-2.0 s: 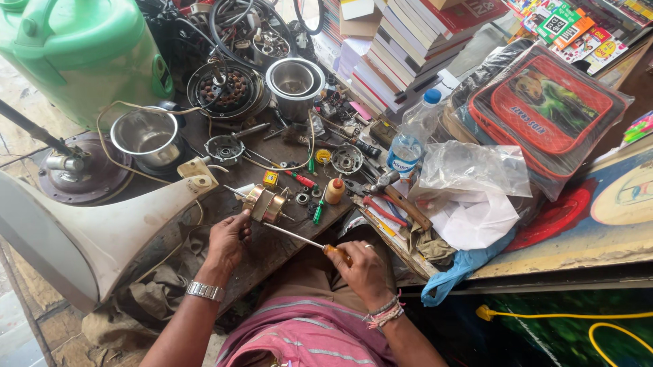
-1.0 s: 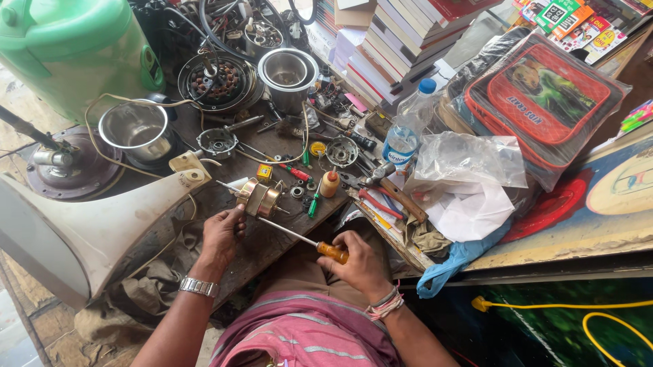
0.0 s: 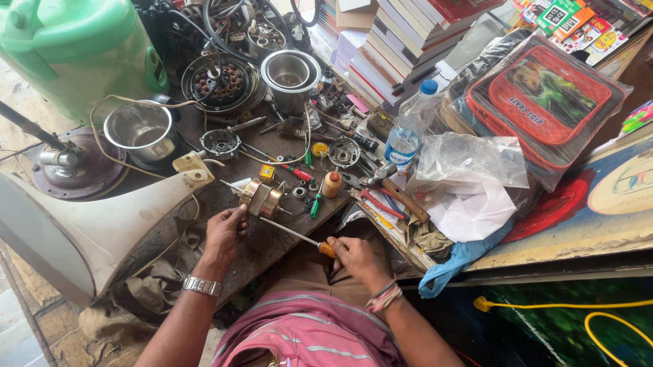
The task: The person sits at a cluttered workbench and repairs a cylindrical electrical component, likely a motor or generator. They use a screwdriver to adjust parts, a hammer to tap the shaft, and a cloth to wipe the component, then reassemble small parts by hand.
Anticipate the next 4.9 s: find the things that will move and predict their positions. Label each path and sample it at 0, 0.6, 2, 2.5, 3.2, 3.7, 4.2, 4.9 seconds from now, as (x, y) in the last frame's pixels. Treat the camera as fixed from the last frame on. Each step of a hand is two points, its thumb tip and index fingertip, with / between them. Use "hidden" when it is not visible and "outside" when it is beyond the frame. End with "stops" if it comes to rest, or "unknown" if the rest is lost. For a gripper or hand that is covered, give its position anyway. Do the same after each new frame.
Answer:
left hand: (244, 207)/(246, 212) (243, 208)/(243, 212) (244, 206)/(244, 210) (256, 209)/(244, 209) (272, 216)/(247, 202) (272, 217)/(249, 198) (272, 216)/(243, 202) (269, 213)/(243, 204)
right hand: (327, 240)/(331, 249) (326, 254)/(332, 247) (325, 253)/(324, 249) (320, 263)/(323, 244) (320, 255)/(323, 248) (319, 254)/(317, 260) (311, 263)/(315, 247) (316, 245)/(316, 250)

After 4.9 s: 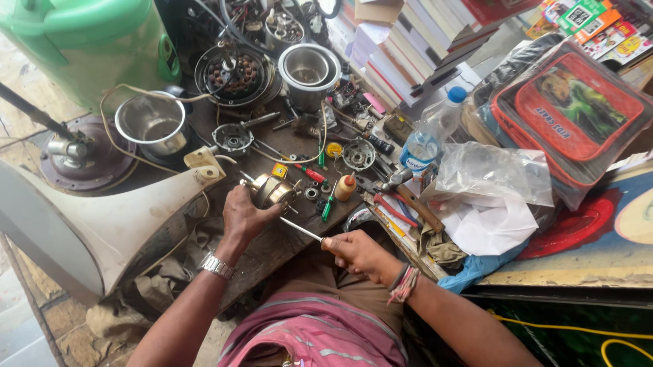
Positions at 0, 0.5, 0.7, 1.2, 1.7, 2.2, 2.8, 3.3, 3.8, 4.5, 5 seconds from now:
brass-coloured electric motor: (271, 192) (272, 195) (272, 193) (271, 197) (270, 192) (257, 214) (262, 206) stops
orange-handled screwdriver: (312, 236) (311, 239) (311, 238) (306, 243) (304, 248) (326, 251) (317, 254) (309, 239) (312, 233) (306, 233) (302, 228)
left hand: (279, 209)/(253, 198) (279, 208)/(254, 200) (282, 208)/(257, 198) (279, 211)/(255, 198) (270, 207)/(245, 192) (267, 239)/(256, 191) (273, 220)/(256, 191) (270, 214)/(247, 196) (273, 210)/(252, 192) (271, 215)/(254, 194) (270, 216)/(256, 195)
right hand: (326, 246)/(326, 250) (322, 256)/(325, 240) (321, 256)/(327, 240) (316, 256)/(321, 257) (322, 260)/(316, 266) (341, 277)/(335, 275) (329, 281)/(327, 270) (325, 263)/(328, 247) (326, 255)/(330, 239) (322, 254)/(326, 238) (320, 253)/(320, 233)

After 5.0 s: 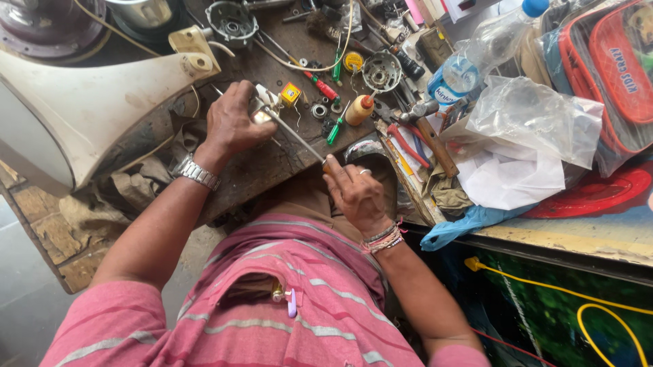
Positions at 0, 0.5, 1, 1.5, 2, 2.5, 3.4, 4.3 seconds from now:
brass-coloured electric motor: (261, 110) (263, 114) (260, 117) (256, 122) (251, 126) stops
orange-handled screwdriver: (309, 148) (308, 149) (321, 160) (320, 124) (313, 111) stops
ball-peen hammer: (431, 138) (431, 138) (431, 138) (431, 138) (431, 138) (431, 138) (431, 132) (309, 175)
left hand: (270, 124)/(254, 96) (272, 127)/(256, 102) (271, 128)/(249, 91) (222, 140)/(216, 138) (208, 107)/(202, 102) (207, 139)/(210, 153) (204, 131)/(206, 150) (201, 130)/(204, 150)
right hand: (325, 178)/(329, 156) (326, 169)/(325, 156) (325, 184)/(323, 170) (314, 155)/(326, 132) (318, 183)/(320, 167) (332, 185)/(330, 173) (425, 153)/(438, 135) (302, 186)/(312, 164)

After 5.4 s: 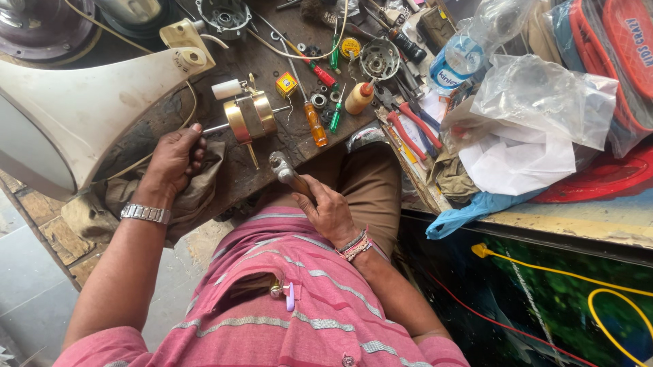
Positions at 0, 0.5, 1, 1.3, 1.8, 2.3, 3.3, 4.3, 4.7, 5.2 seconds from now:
ball-peen hammer: (297, 182) (297, 180) (263, 125) (263, 71) (240, 71) (314, 117) (283, 108) (303, 103) (311, 110) (283, 180)
right hand: (293, 197)/(300, 176) (294, 195)/(302, 175) (269, 148)/(274, 115) (268, 91)/(275, 64) (256, 92)/(252, 56) (318, 138)/(324, 111) (292, 131)/(293, 95) (306, 123)/(311, 91) (312, 132)/(319, 103) (305, 192)/(288, 172)

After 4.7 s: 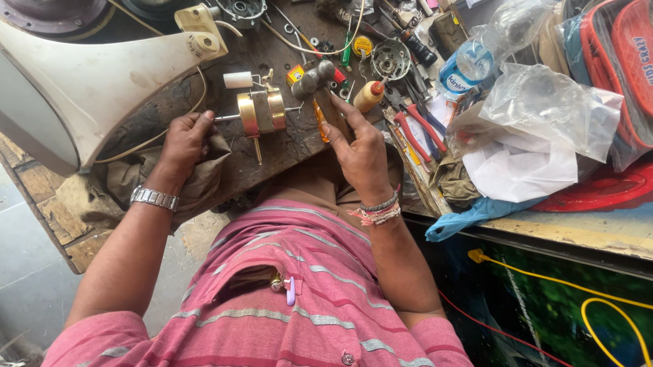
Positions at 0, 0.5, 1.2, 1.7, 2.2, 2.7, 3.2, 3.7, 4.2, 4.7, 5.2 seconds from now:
brass-coloured electric motor: (261, 112) (263, 108) (259, 107) (257, 106) (252, 103) (255, 97) stops
ball-peen hammer: (326, 103) (292, 171) (297, 179) (280, 180) (271, 156) (302, 177) stops
left hand: (211, 112)/(216, 130) (213, 115)/(213, 125) (210, 104)/(211, 119) (206, 88)/(206, 104) (206, 91)/(208, 104) (212, 112)/(213, 113) (209, 102)/(212, 119) (202, 102)/(206, 121) (203, 103)/(208, 122) (207, 107)/(212, 124) (206, 111)/(211, 129)
right hand: (324, 126)/(333, 98) (311, 186)/(296, 165) (317, 184)/(303, 170) (299, 175)/(289, 175) (295, 160)/(279, 151) (311, 194)/(309, 171) stops

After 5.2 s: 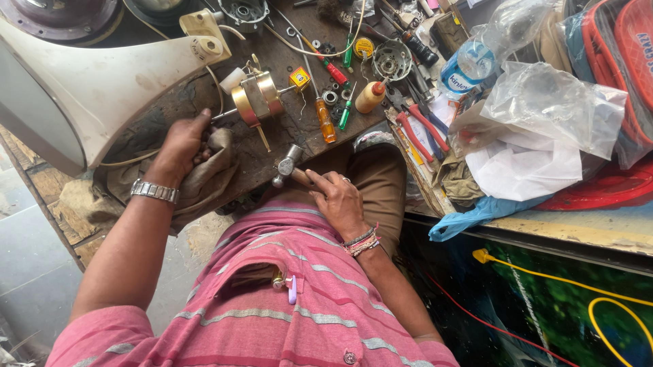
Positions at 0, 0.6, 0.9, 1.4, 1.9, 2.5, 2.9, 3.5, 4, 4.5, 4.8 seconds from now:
brass-coloured electric motor: (257, 99) (256, 102) (257, 104) (253, 99) (256, 104) (274, 104) (269, 94) stops
ball-peen hammer: (302, 176) (301, 178) (300, 178) (300, 178) (328, 170) (364, 159) (436, 128) (447, 133) stops
dirty khaki cloth rag: (196, 183) (196, 183) (196, 183) (196, 183) (196, 183) (196, 183) (154, 189) (172, 156) (257, 150) (255, 136) (211, 141)
left hand: (208, 114)/(213, 131) (199, 104)/(212, 127) (211, 109)/(214, 124) (213, 114)/(216, 124) (213, 113)/(217, 121) (215, 118)/(215, 123) (224, 141)/(205, 121) (183, 169)/(178, 149) (215, 153)/(214, 123) (248, 179)/(273, 151) (180, 115)/(206, 91)
right hand: (310, 195)/(308, 170) (311, 194)/(309, 170) (311, 194)/(309, 170) (310, 195)/(309, 170) (311, 195)/(309, 169) (357, 177)/(369, 157) (432, 143)/(443, 128) (294, 181)/(292, 157) (309, 109)/(288, 103) (263, 106)/(260, 91) (213, 158)/(220, 120)

